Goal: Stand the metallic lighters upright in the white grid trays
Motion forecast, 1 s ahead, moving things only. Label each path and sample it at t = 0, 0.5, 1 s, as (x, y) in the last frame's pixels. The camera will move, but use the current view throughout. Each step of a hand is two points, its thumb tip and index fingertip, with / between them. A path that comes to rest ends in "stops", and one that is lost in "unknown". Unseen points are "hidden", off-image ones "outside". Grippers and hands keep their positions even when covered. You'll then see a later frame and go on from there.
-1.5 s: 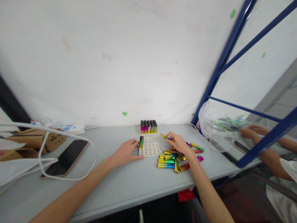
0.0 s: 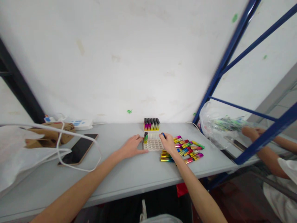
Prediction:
blue-gold metallic lighter: (164, 136) (155, 137) (149, 142)
right hand: (160, 134)/(162, 141) (153, 137)/(152, 139) (150, 141)/(148, 141)

